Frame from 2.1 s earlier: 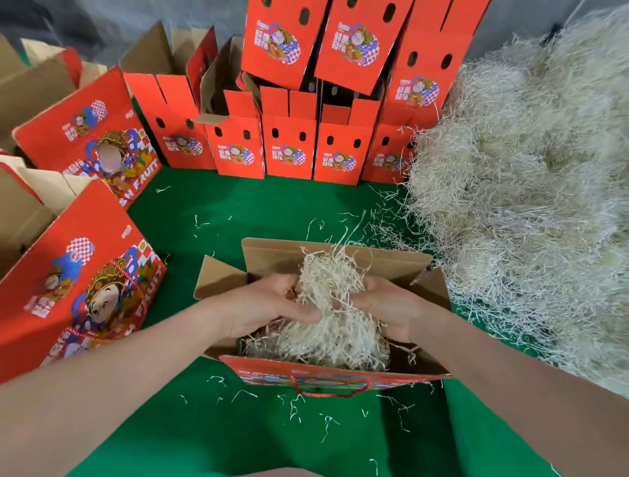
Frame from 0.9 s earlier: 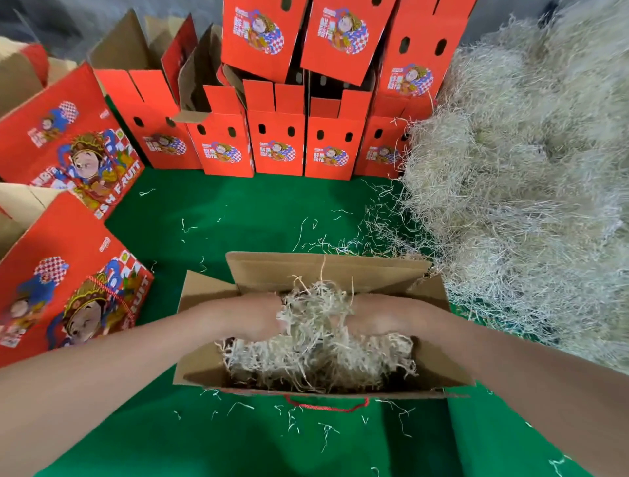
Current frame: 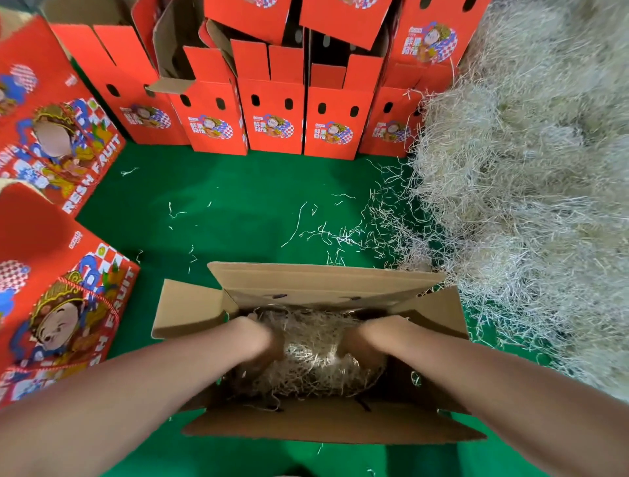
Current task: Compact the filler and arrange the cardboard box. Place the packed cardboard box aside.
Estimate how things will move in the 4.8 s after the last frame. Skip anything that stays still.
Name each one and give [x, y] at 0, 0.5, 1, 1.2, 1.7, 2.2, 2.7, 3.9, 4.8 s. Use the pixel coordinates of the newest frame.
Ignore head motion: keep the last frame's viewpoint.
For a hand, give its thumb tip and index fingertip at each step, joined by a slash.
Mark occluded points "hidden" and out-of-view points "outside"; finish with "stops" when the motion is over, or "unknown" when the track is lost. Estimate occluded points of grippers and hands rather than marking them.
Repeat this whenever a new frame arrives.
red cardboard fruit box: [314, 354] [314, 354] [314, 354] [314, 354] [314, 354] [314, 354] [314, 354] [328, 375] [287, 274]
bunch of shredded paper filler: [310, 356] [305, 357] [308, 343] [313, 345] [306, 355] [305, 348] [311, 358] [331, 389] [331, 389]
left hand: [258, 364]/[273, 350] [276, 323]/[274, 336] [281, 377]/[322, 358] [271, 372]/[288, 363] [261, 349]/[260, 345] [245, 359]/[250, 352] [288, 335]/[302, 326] [306, 355]/[277, 386] [239, 303]/[237, 281]
right hand: [363, 354]/[339, 348] [351, 358]/[344, 350] [341, 369]/[330, 364] [356, 395]/[349, 380] [344, 348]/[328, 346] [311, 363]/[277, 342] [340, 344]/[319, 326] [394, 271]/[404, 272] [334, 258]/[338, 232]

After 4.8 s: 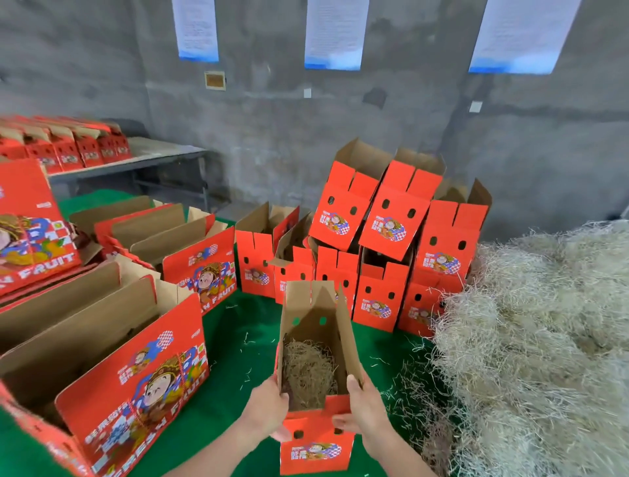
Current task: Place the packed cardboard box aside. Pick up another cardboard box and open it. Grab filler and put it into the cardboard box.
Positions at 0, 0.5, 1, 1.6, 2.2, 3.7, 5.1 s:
red cardboard fruit box: [314, 384] [266, 231] [276, 169] [301, 201] stops
red cardboard fruit box: [118, 379] [118, 379] [118, 379] [123, 370] [129, 359] [320, 428] [551, 412]
left hand: [278, 391]/[280, 380] [220, 253]/[222, 245] [237, 164]/[241, 166] [280, 181]/[280, 174] [147, 236]/[153, 237] [323, 361]/[320, 362] [568, 417]/[532, 337]
right hand: [349, 378]/[357, 364] [300, 257]/[307, 239] [291, 174]/[301, 164] [300, 187]/[310, 160] [177, 277]/[164, 279] [377, 395]/[382, 383] [620, 438]/outside

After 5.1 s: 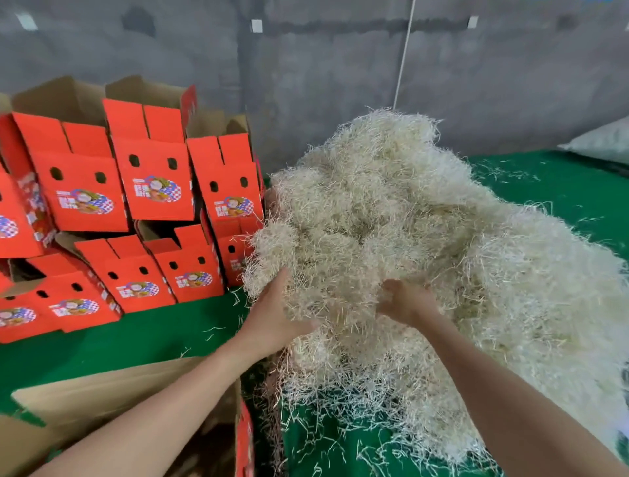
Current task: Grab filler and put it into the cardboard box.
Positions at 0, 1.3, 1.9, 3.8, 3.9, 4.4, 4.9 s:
bunch of shredded paper filler: [334, 300] [294, 258] [312, 261] [303, 218] [319, 245] [297, 206] [265, 212]
left hand: [323, 320]/[290, 259] [276, 241]/[273, 241] [291, 238]/[287, 239] unknown
right hand: [376, 303]/[380, 280] [325, 293]/[332, 269] [377, 295]/[377, 274] [330, 284]/[327, 277] [362, 254]/[351, 246] [385, 298]/[379, 283] [358, 283]/[353, 253]

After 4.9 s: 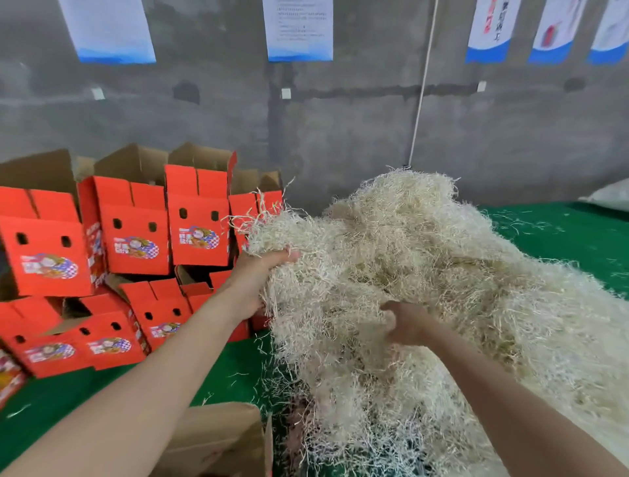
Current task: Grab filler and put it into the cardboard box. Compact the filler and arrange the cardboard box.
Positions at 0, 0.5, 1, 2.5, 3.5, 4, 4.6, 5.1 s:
bunch of shredded paper filler: [300, 266] [150, 373] [121, 475] outside outside outside outside outside
left hand: [301, 253]/[283, 246] [110, 370]/[162, 349] [71, 444]/[66, 430] outside/[118, 455] [116, 461]/[112, 421] outside/[158, 450] [125, 473]/[106, 461] outside/[111, 441]
right hand: [384, 335]/[377, 304] [194, 355]/[197, 324] [179, 458]/[183, 448] [208, 464]/[204, 446] outside/[177, 472] [165, 470]/outside outside [201, 457]/[208, 451]

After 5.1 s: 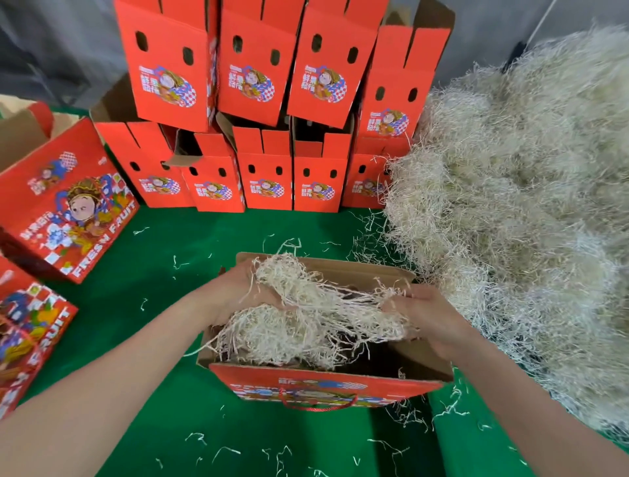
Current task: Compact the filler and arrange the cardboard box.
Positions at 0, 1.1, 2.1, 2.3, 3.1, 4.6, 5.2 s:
bunch of shredded paper filler: [303, 317] [312, 317] [317, 312] [319, 312] [322, 313] [314, 321] [309, 315]
left hand: [292, 309]/[284, 273] [314, 282]/[302, 279] [305, 328]/[305, 287] [274, 312]/[265, 268] [312, 320]/[306, 280] [294, 335]/[293, 310] [278, 304]/[262, 274]
right hand: [372, 304]/[378, 302] [339, 316]/[340, 305] [334, 313]/[339, 284] [373, 301]/[383, 265] [359, 315]/[365, 305] [343, 319]/[347, 296] [363, 327]/[379, 294]

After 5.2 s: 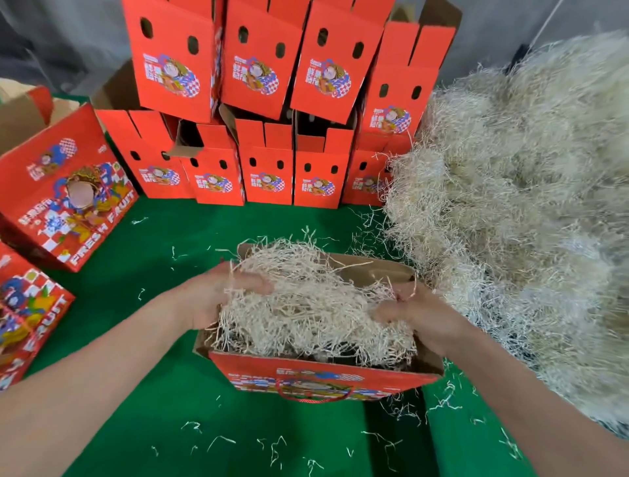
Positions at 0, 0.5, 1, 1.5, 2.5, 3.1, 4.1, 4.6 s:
bunch of shredded paper filler: [310, 307] [312, 307] [313, 308] [317, 307] [317, 317] [309, 319] [304, 352] [306, 353]
left hand: [279, 295]/[263, 266] [319, 306]/[317, 290] [304, 320]/[316, 294] [280, 307]/[281, 273] [263, 278]/[260, 274] [268, 298]/[266, 287] [262, 324]/[261, 335] [280, 335]/[277, 338]
right hand: [363, 319]/[379, 287] [324, 322]/[325, 298] [329, 310]/[341, 292] [374, 318]/[384, 274] [368, 319]/[381, 288] [341, 323]/[349, 307] [332, 348]/[347, 345] [330, 355]/[321, 347]

